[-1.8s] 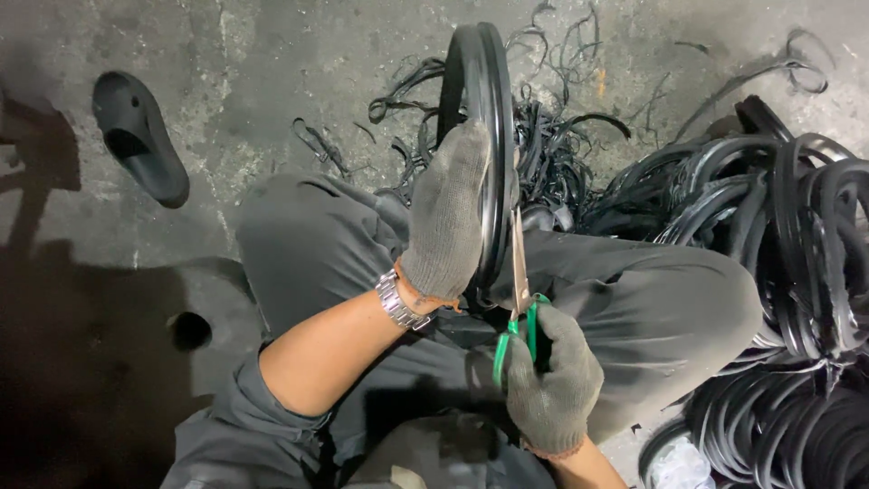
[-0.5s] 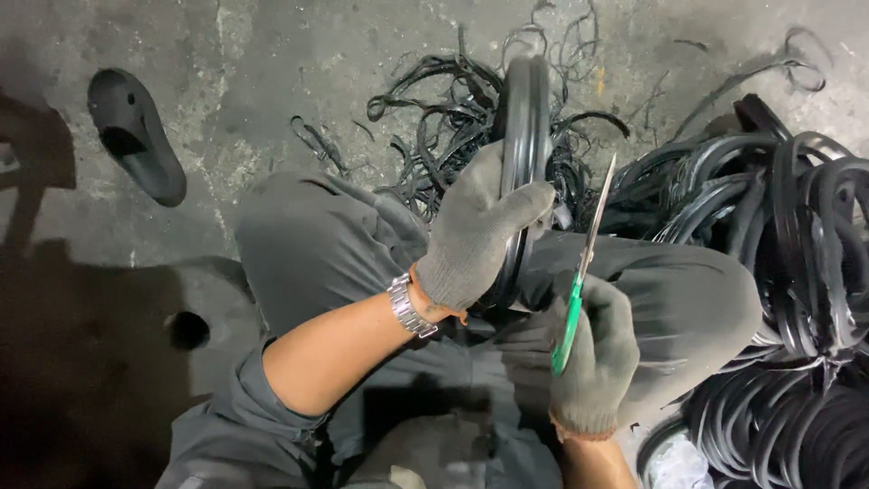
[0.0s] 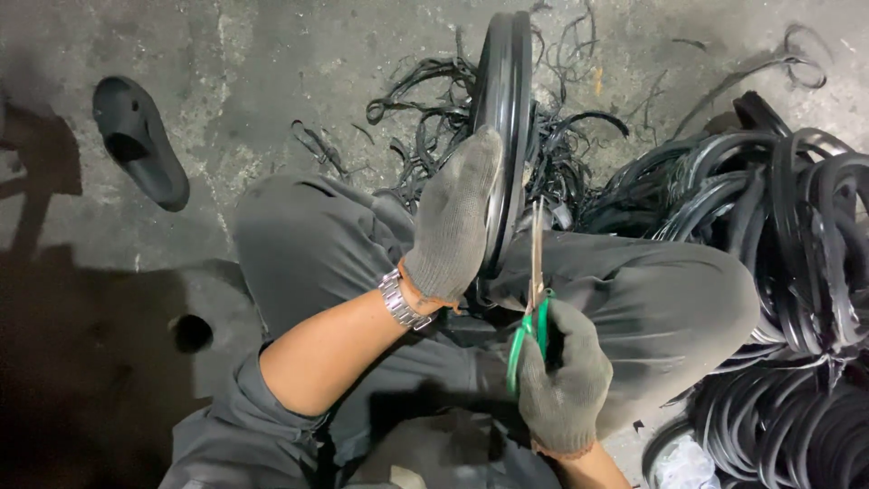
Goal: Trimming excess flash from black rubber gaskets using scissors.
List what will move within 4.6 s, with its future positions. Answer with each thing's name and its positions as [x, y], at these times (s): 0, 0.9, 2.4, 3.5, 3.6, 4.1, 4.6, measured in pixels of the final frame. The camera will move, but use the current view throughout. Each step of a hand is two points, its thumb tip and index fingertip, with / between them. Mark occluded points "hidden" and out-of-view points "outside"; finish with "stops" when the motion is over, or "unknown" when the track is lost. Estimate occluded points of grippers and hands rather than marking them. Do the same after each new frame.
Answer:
black rubber ring gasket: [504, 147] [498, 150] [484, 165] [514, 71] [530, 0] outside [543, 19]
green-handled scissors: [534, 302] [526, 298] [519, 304] [701, 27] outside [594, 128] [502, 217]
left hand: [486, 142]/[517, 165] [499, 145]/[522, 168] [473, 132]/[508, 144] [386, 74]/[390, 49] outside outside outside
right hand: [529, 335]/[551, 305] [523, 331]/[546, 304] [516, 333]/[538, 303] [676, 30]/[640, 47] outside/[669, 8] [565, 97]/[548, 97] [670, 20]/[604, 41]

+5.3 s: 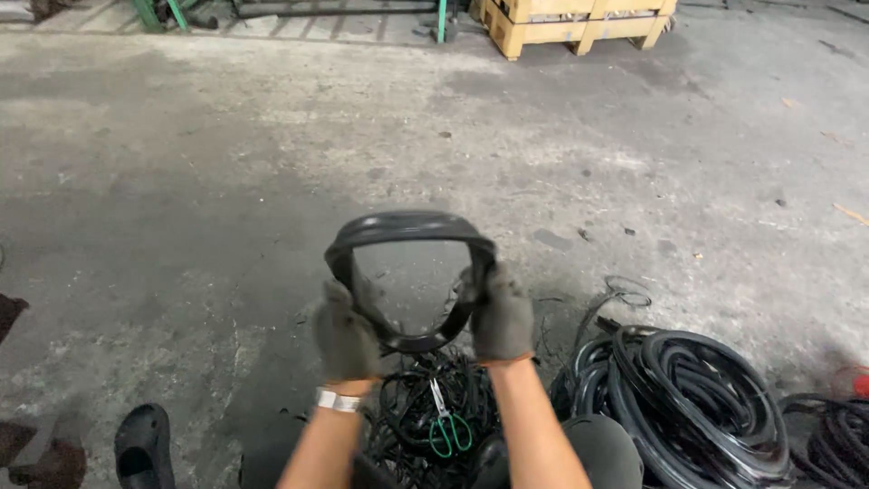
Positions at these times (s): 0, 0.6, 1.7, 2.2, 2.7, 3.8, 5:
black rubber ring gasket: [410, 280] [437, 278] [362, 324] [343, 304] [356, 315] [358, 325] [374, 331]
green-handled scissors: [445, 418] [445, 418] [442, 407] [476, 345] [453, 364] [460, 419] [455, 413]
left hand: [327, 286]/[376, 294] [352, 280]/[386, 301] [334, 305]/[344, 296] [321, 289]/[360, 287] [329, 294]/[373, 297] [324, 304]/[363, 300] [344, 317]/[383, 315]
right hand: [503, 266]/[474, 272] [491, 261]/[467, 298] [438, 431]/[460, 423] [496, 354]/[507, 349] [470, 387]/[470, 362] [453, 444]/[469, 404] [447, 438]/[462, 395]

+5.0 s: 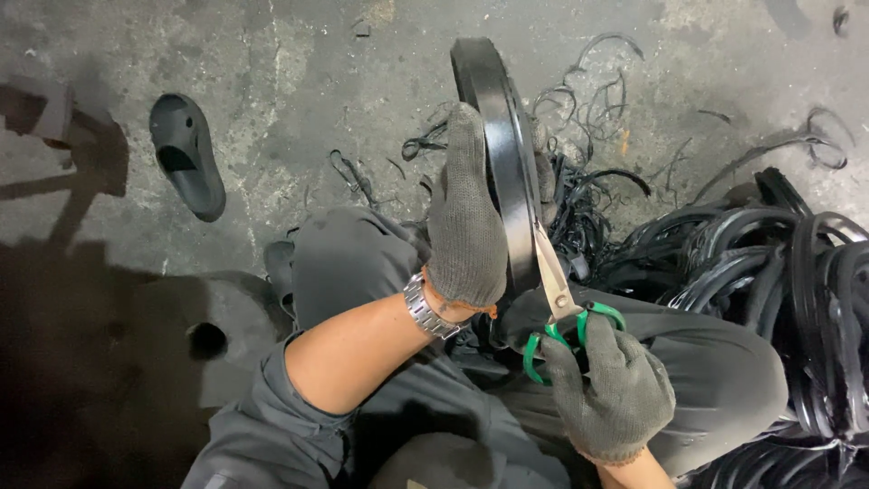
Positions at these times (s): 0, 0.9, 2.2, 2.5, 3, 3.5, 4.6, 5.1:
black rubber ring gasket: [505, 166] [500, 169] [501, 164] [494, 158] [477, 156] [487, 161] [492, 156] [517, 159]
left hand: [464, 125]/[526, 139] [459, 131]/[523, 140] [455, 95]/[533, 102] [444, 92]/[525, 89] [421, 88]/[503, 90] [438, 95]/[517, 102] [450, 98]/[517, 101] [500, 140]/[572, 142]
right hand: [545, 343]/[593, 307] [546, 327]/[587, 301] [550, 336]/[589, 309] [551, 337]/[588, 309] [542, 341]/[583, 311] [540, 335]/[586, 304] [540, 331]/[585, 303] [552, 325]/[589, 302]

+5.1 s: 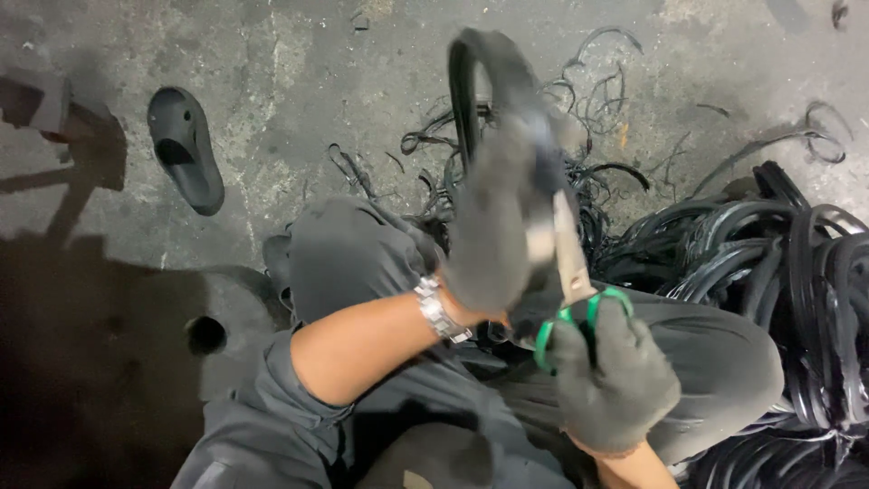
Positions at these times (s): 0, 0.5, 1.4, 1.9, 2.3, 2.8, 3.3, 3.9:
black rubber ring gasket: [513, 152] [543, 169] [505, 169] [501, 164] [508, 149] [514, 149] [509, 151] [520, 157]
green-handled scissors: [576, 291] [604, 287] [561, 311] [557, 311] [560, 312] [565, 311] [565, 310] [578, 295]
left hand: [495, 134]/[570, 134] [522, 135]/[587, 149] [466, 94]/[533, 97] [464, 89]/[535, 98] [486, 112]/[533, 135] [483, 138]/[524, 132] [476, 150]/[514, 137] [542, 172]/[569, 183]
right hand: [552, 320]/[590, 296] [601, 320]/[619, 298] [544, 343]/[581, 317] [544, 338]/[583, 313] [545, 340]/[584, 316] [546, 338]/[586, 316] [545, 340]/[585, 313] [560, 330]/[596, 306]

